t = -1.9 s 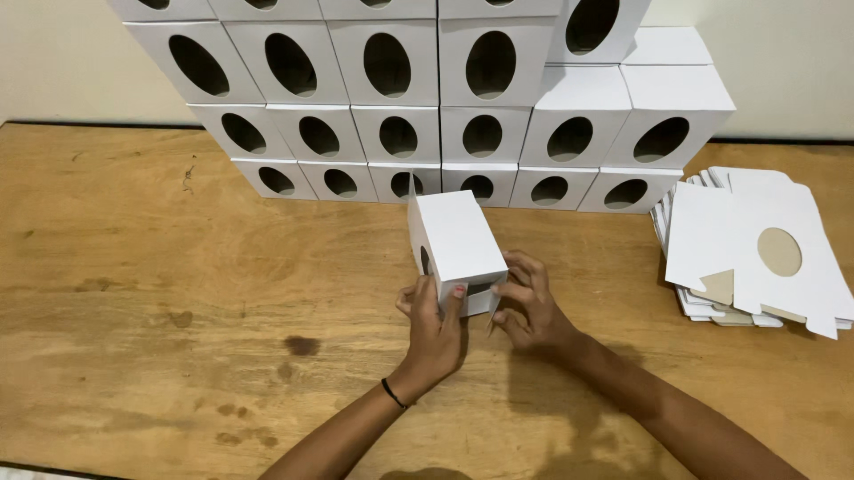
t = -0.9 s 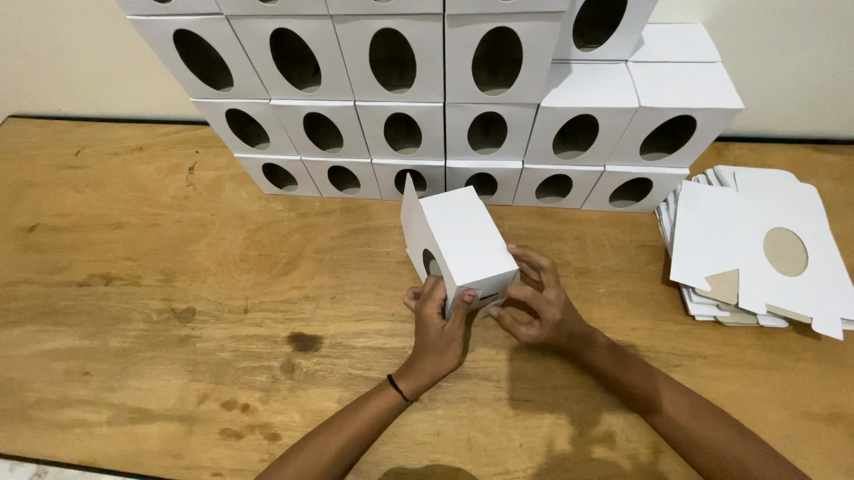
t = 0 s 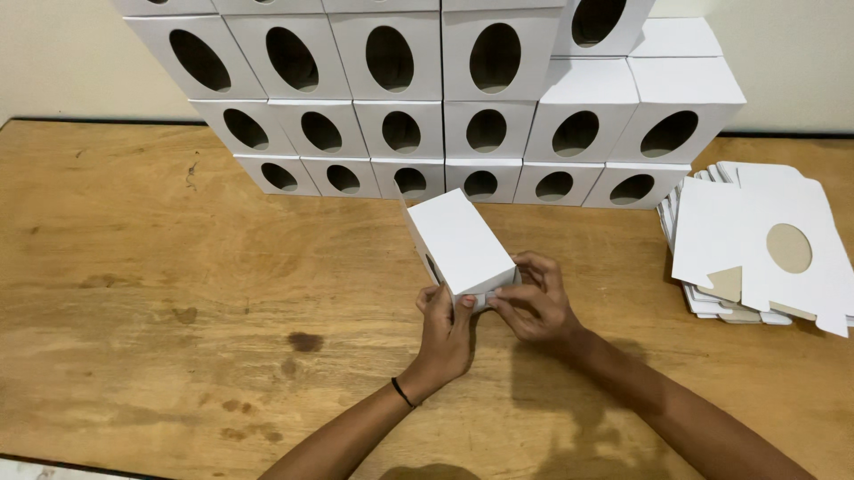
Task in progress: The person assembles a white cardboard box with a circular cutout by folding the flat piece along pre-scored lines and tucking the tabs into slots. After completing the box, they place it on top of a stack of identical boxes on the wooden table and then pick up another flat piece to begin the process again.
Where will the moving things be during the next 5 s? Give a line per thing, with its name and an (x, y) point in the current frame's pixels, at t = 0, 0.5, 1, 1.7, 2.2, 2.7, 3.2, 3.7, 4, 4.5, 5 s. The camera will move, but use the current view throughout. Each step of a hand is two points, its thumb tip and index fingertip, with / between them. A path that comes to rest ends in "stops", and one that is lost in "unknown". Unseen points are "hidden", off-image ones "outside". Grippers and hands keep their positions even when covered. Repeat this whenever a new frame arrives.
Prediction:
left hand: (468, 295)/(474, 299) (460, 300)/(476, 286) (449, 312)/(475, 292) (485, 304)/(483, 288) (463, 303)/(456, 279) (460, 299)/(454, 274) (462, 296)/(451, 264) (460, 293)/(450, 263) (454, 291)/(450, 263) (446, 296)/(455, 262) (456, 291)/(415, 269)
right hand: (493, 301)/(498, 291) (490, 310)/(521, 263) (498, 314)/(495, 251) (502, 297)/(512, 268) (504, 297)/(499, 262) (492, 300)/(511, 238) (477, 300)/(485, 298) (488, 300)/(497, 306) (485, 309)/(507, 307) stops

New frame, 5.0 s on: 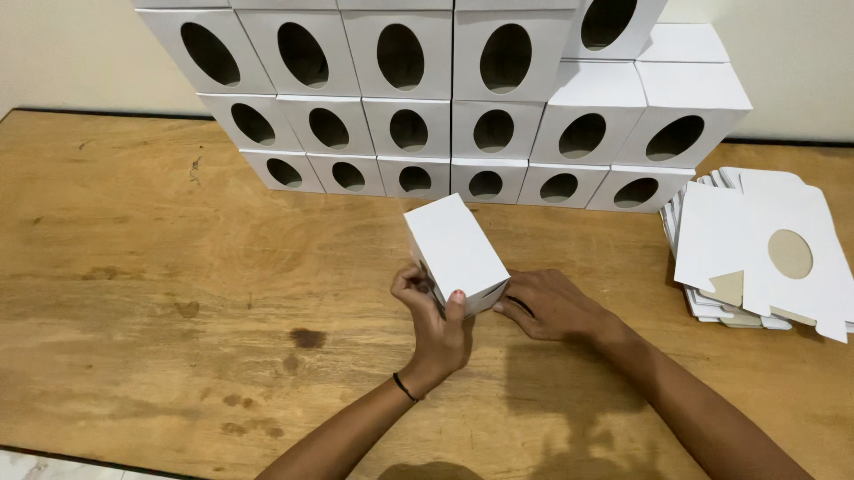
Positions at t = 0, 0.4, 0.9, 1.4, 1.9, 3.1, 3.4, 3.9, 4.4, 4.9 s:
left hand: (462, 289)/(421, 266) (455, 286)/(422, 234) (435, 276)/(378, 220) (445, 269)/(393, 217) (439, 266)/(390, 218) (443, 269)/(400, 218) stops
right hand: (495, 309)/(508, 310) (492, 301)/(502, 299) (491, 297)/(501, 298) (484, 295)/(494, 299) (486, 304)/(507, 310) (496, 296)/(509, 305) (493, 297)/(509, 304) (497, 292)/(506, 299) (496, 290)/(499, 295) (499, 282)/(505, 294)

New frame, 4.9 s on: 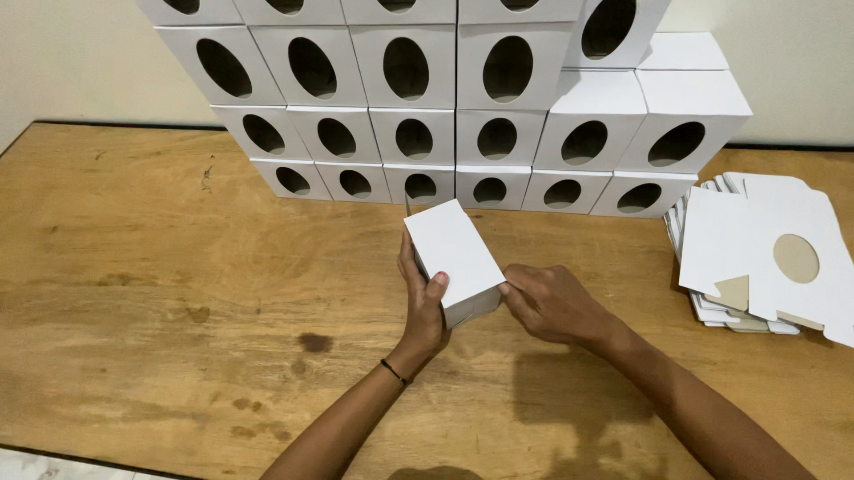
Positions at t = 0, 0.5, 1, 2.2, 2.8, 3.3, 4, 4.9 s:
white cardboard box with oval cutout: (455, 260) (455, 261) (473, 280) (484, 274) (488, 288) stops
left hand: (447, 278)/(403, 229) (449, 276)/(405, 227) (480, 310)/(426, 235) (500, 341)/(446, 229) (501, 348)/(457, 231) (496, 362)/(444, 231) (489, 350)/(469, 253) (490, 358)/(472, 264)
right hand: (503, 287)/(509, 299) (501, 292)/(513, 302) (505, 277)/(489, 249) (500, 336)/(491, 300) (501, 318)/(494, 314) (498, 339)/(506, 342) (477, 339)/(484, 343) (482, 337)/(498, 334)

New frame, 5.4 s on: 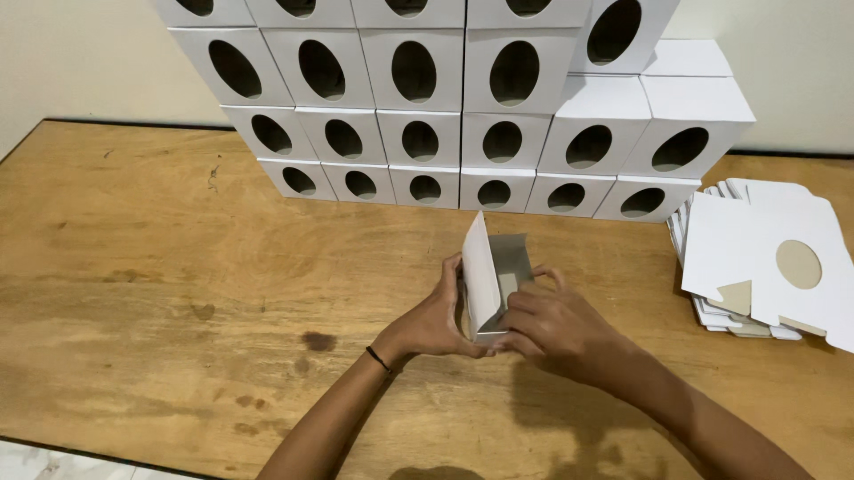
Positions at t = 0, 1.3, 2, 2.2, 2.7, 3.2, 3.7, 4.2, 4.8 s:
white cardboard box with oval cutout: (498, 289) (523, 323) (535, 337) stops
left hand: (495, 359)/(478, 263) (494, 378)/(510, 272) (500, 394)/(517, 275) (504, 395)/(525, 288) (500, 394)/(501, 271) stops
right hand: (490, 348)/(509, 334) (527, 287)/(527, 269) (556, 309)/(532, 300) (540, 323)/(526, 317) (531, 302)/(529, 304) (530, 298)/(541, 304) (523, 296)/(544, 299) (538, 294)/(554, 297) (541, 298)/(539, 298)

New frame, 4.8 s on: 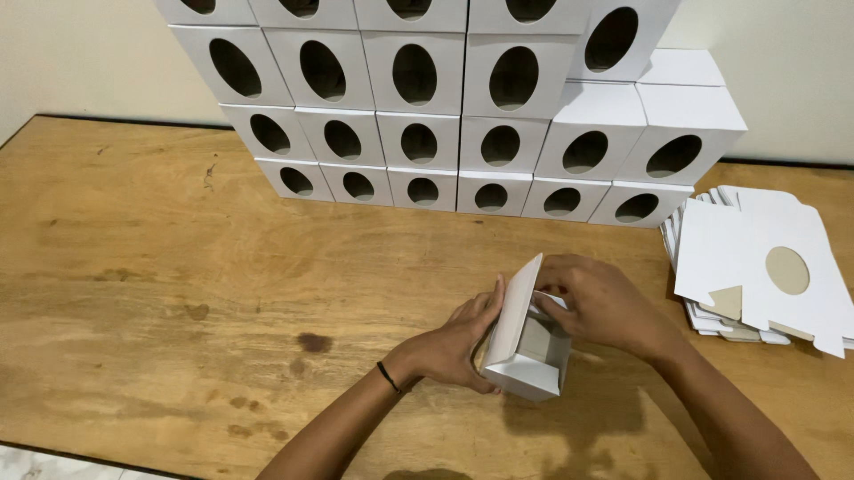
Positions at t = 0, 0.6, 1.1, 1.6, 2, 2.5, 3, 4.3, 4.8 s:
white cardboard box with oval cutout: (528, 343) (529, 341) (529, 339) (527, 340) (519, 296) (522, 300) (524, 298) (525, 307) (523, 308)
left hand: (497, 397)/(501, 277) (495, 395)/(499, 276) (496, 395)/(499, 275) (495, 394)/(500, 272) (490, 329)/(497, 263) (514, 352)/(494, 251) (519, 354)/(494, 268) (524, 355)/(497, 274) (523, 356)/(497, 276)
right hand: (538, 300)/(535, 301) (546, 302)/(560, 303) (575, 307)/(586, 312) (578, 313)/(593, 319) (585, 295)/(595, 313) (554, 353)/(560, 254) (527, 303)/(559, 259) (514, 329)/(512, 291) (526, 327)/(526, 291)

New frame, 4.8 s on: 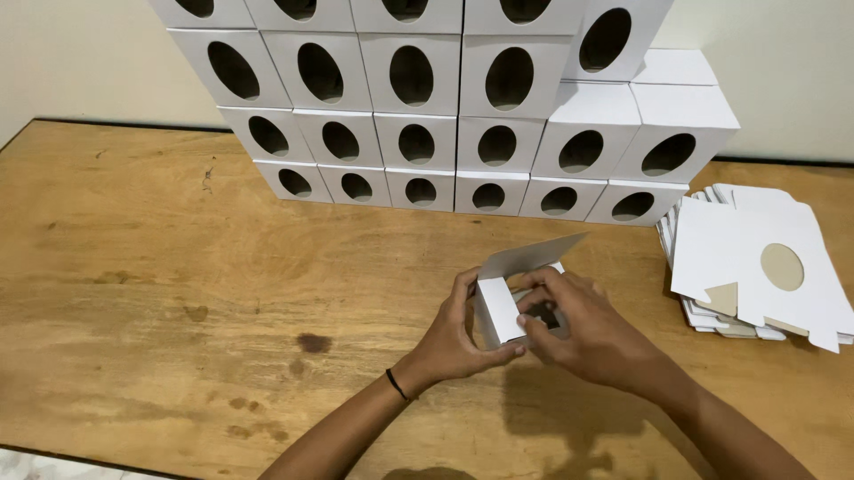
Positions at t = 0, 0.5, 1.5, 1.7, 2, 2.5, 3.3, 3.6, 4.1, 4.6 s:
white cardboard box with oval cutout: (520, 307) (526, 308) (524, 308) (524, 311) (525, 315) (525, 316) (505, 323) (505, 323) (506, 326) (508, 330)
left hand: (521, 354)/(494, 275) (525, 362)/(499, 276) (502, 347)/(494, 270) (499, 360)/(496, 273) (492, 366)/(497, 281) (482, 297)/(491, 271) (476, 284)/(484, 290) (482, 283)/(490, 294) (476, 284)/(485, 302) (483, 283)/(483, 302)
right hand: (523, 325)/(523, 290) (545, 311)/(566, 295) (554, 355)/(542, 260) (557, 353)/(544, 278) (556, 360)/(541, 296) (549, 303)/(538, 295) (489, 292)/(489, 285) (486, 295)/(485, 288) (490, 293)/(486, 298) (505, 295)/(502, 304)

